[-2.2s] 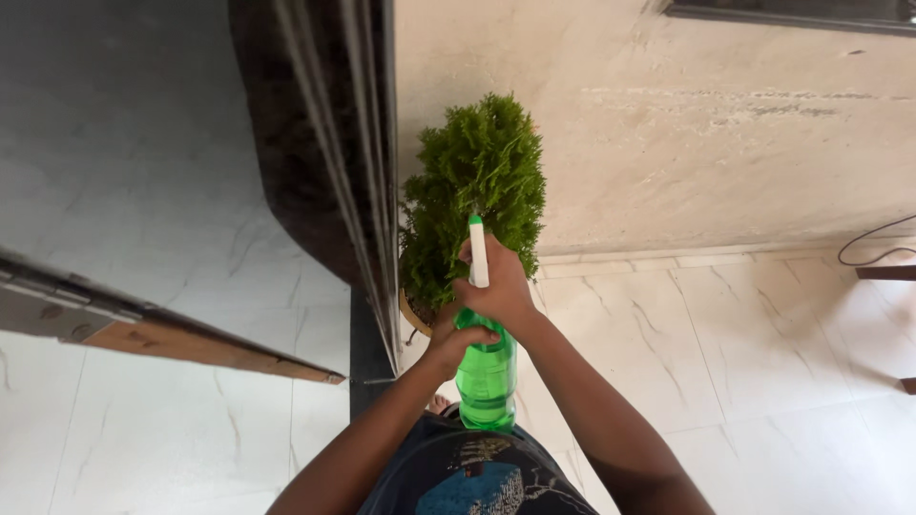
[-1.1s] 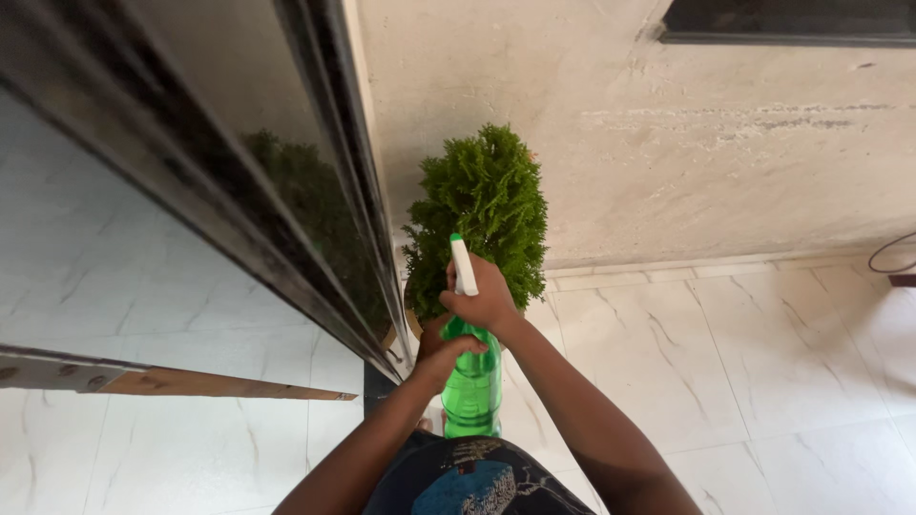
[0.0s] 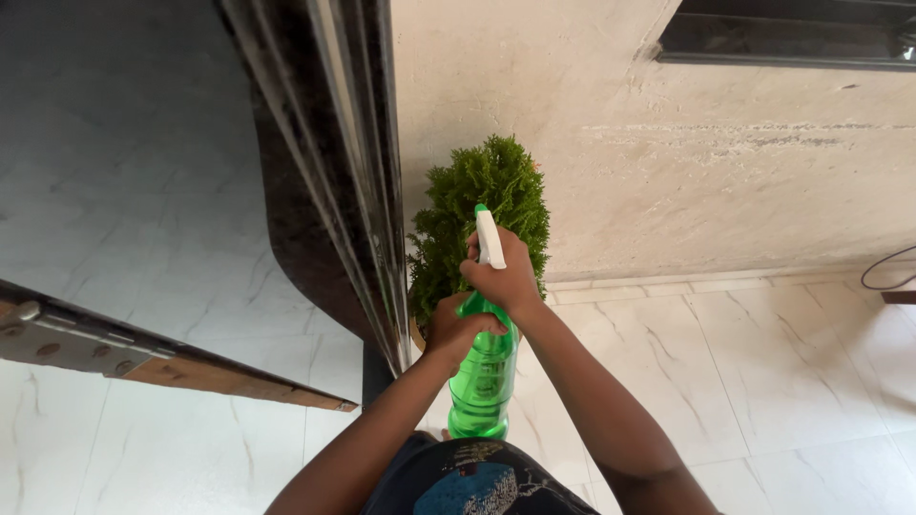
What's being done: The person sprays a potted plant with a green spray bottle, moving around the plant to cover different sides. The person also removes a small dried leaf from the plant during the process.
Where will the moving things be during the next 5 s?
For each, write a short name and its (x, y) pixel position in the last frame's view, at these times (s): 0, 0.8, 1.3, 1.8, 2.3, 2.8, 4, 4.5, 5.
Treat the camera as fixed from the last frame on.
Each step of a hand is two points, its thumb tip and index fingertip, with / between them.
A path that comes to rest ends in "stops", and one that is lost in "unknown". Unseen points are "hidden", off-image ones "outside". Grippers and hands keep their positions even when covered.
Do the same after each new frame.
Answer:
green spray bottle: (485, 329) (493, 324) (502, 327) (501, 328) (503, 327) (504, 326) (472, 334) (468, 342) (468, 342)
left hand: (498, 327)/(496, 313) (508, 333)/(506, 316) (516, 340)/(511, 327) (517, 343)/(513, 330) (519, 346)/(516, 331) (520, 347)/(517, 332) (488, 353)/(482, 329) (482, 354)/(471, 333) (484, 359)/(470, 332)
right hand: (467, 262)/(470, 246) (485, 270)/(483, 245) (497, 280)/(495, 265) (497, 285)/(495, 271) (501, 283)/(501, 273) (503, 284)/(504, 276) (461, 295)/(459, 274) (455, 297)/(455, 283) (461, 299)/(460, 288)

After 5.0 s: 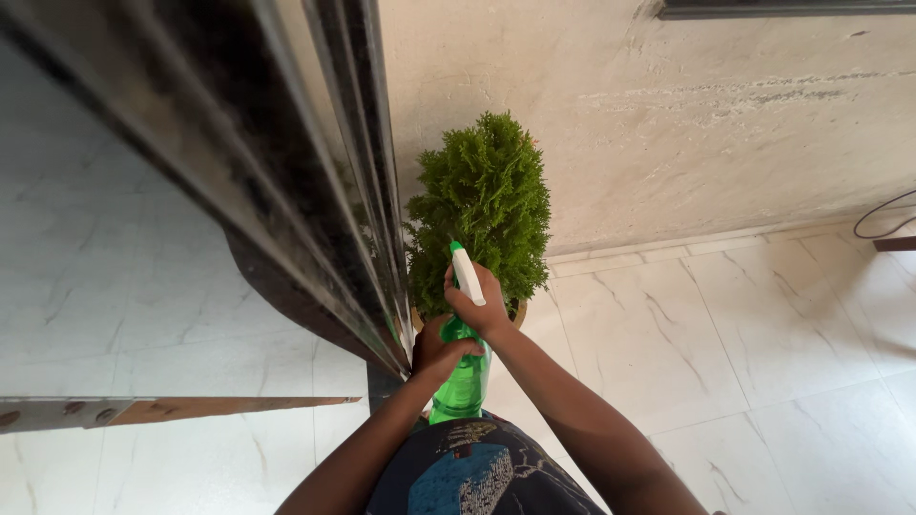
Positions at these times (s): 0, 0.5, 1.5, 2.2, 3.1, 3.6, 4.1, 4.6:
green spray bottle: (461, 335) (462, 336) (467, 338) (462, 317) (466, 310) (473, 326) (486, 338) (534, 308)
left hand: (478, 350)/(462, 323) (480, 354)/(472, 330) (485, 352)/(473, 315) (458, 300)/(459, 284) (467, 286)/(471, 280) (481, 311)/(483, 304) (493, 336)/(495, 329) (543, 313)/(540, 303)
right hand: (450, 293)/(449, 281) (451, 294)/(452, 284) (446, 301)/(442, 272) (412, 242)/(417, 234) (434, 225)/(434, 220) (448, 244)/(448, 242) (458, 272)/(459, 265) (519, 238)/(516, 227)

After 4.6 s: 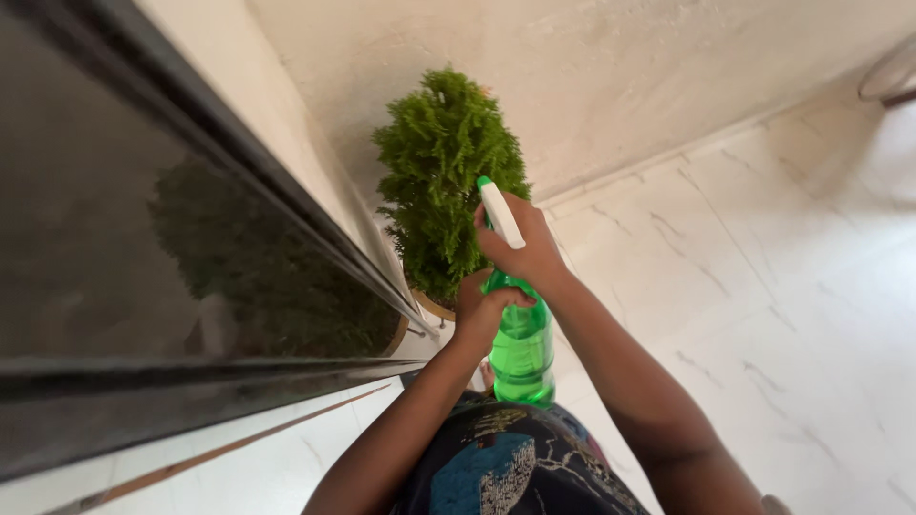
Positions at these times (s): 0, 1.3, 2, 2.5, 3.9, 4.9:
green spray bottle: (512, 300) (607, 249) (617, 158) (671, 60) outside (628, 3)
left hand: (524, 302)/(521, 290) (614, 250)/(609, 230) (626, 169)/(610, 152) (690, 86)/(657, 63) outside/(608, 4) outside/(602, 13)
right hand: (484, 235)/(481, 223) (580, 190)/(573, 183) (591, 105)/(570, 80) (660, 15)/outside outside outside

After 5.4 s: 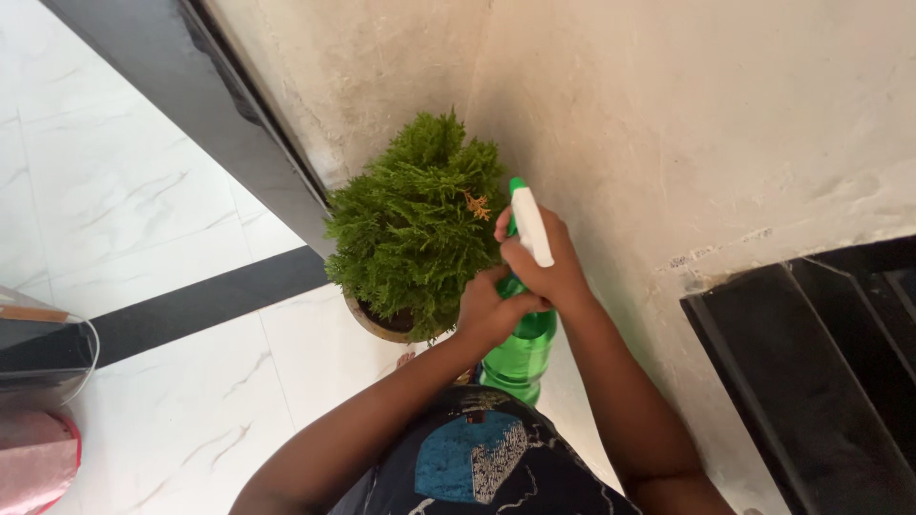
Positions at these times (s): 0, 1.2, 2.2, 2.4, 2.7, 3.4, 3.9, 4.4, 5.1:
green spray bottle: (524, 303) (507, 323) (516, 324) (516, 324) (512, 323) (490, 332) (476, 328) (473, 309) (472, 305)
left hand: (543, 301)/(521, 276) (519, 324)/(517, 310) (527, 326)/(525, 311) (525, 325)/(525, 311) (524, 328)/(519, 307) (504, 337)/(500, 316) (492, 337)/(489, 319) (499, 320)/(490, 302) (496, 315)/(488, 299)
right hand: (510, 244)/(503, 228) (480, 278)/(479, 266) (493, 279)/(493, 269) (490, 280)/(492, 273) (489, 282)/(490, 275) (478, 307)/(473, 294) (462, 312)/(464, 280) (484, 331)/(465, 253) (476, 205)/(477, 194)

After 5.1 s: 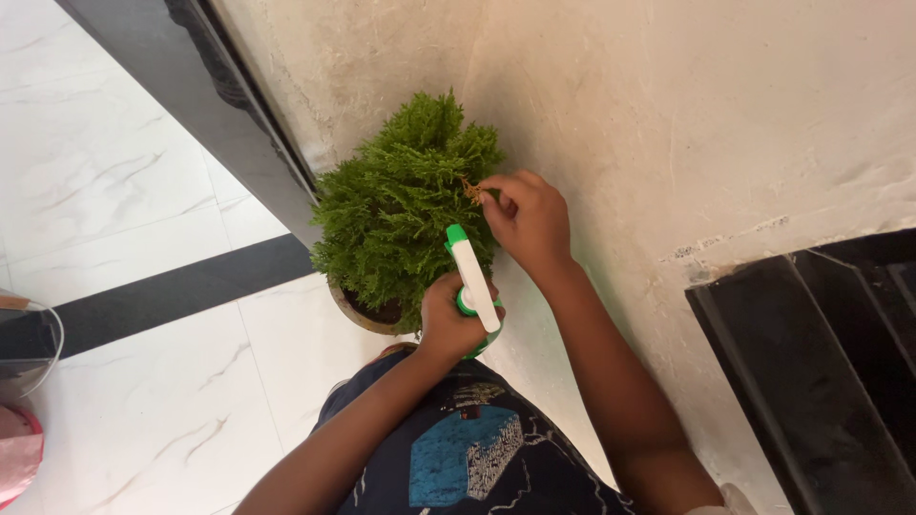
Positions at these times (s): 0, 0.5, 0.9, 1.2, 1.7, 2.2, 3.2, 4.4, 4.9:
green spray bottle: (474, 299) (467, 302) (464, 304) (462, 302) (465, 304) (470, 307) (475, 308) (509, 317) (506, 356)
small dried brown leaf: (474, 193) (466, 178) (465, 176) (463, 175) (463, 176) (466, 173) (488, 189) (580, 227) (600, 306)
left hand: (498, 311)/(490, 293) (498, 311)/(483, 300) (496, 314)/(481, 303) (492, 310)/(476, 299) (495, 314)/(479, 307) (499, 318)/(483, 307) (502, 320)/(488, 305) (528, 338)/(521, 322) (523, 383)/(516, 363)
right hand: (483, 197)/(484, 185) (466, 182)/(477, 176) (463, 181)/(471, 174) (463, 179)/(469, 176) (463, 178)/(471, 176) (467, 174)/(472, 170) (487, 182)/(484, 179) (588, 223)/(587, 216) (616, 311)/(614, 306)

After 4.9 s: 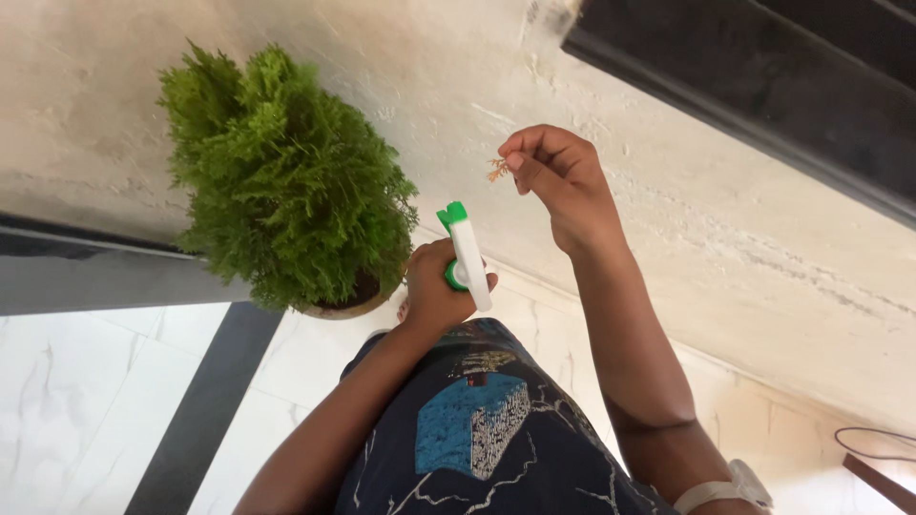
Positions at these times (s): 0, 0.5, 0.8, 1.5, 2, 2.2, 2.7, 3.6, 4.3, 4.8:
green spray bottle: (462, 270) (479, 342) (488, 364) (481, 368) (462, 373) (458, 374) (466, 376) (420, 379) (398, 332) (438, 271)
small dried brown leaf: (498, 169) (515, 249) (518, 256) (488, 274) (466, 287) (466, 287) (466, 287) hidden hidden hidden
left hand: (492, 282)/(474, 270) (501, 359)/(494, 344) (508, 375)/(503, 362) (501, 384)/(494, 369) (482, 380)/(473, 369) (482, 381)/(472, 368) (493, 383)/(478, 371) (443, 396)/(384, 321) (427, 381)/(396, 292) (466, 313)/(440, 264)
right hand: (511, 163)/(507, 159) (528, 245)/(526, 242) (530, 256)/(527, 251) (535, 269)/(533, 262) (535, 275)/(533, 269) (524, 283)/(519, 281) (483, 425)/(460, 329) (412, 385)/(394, 338) (358, 299)/(355, 234) (404, 229)/(388, 194)

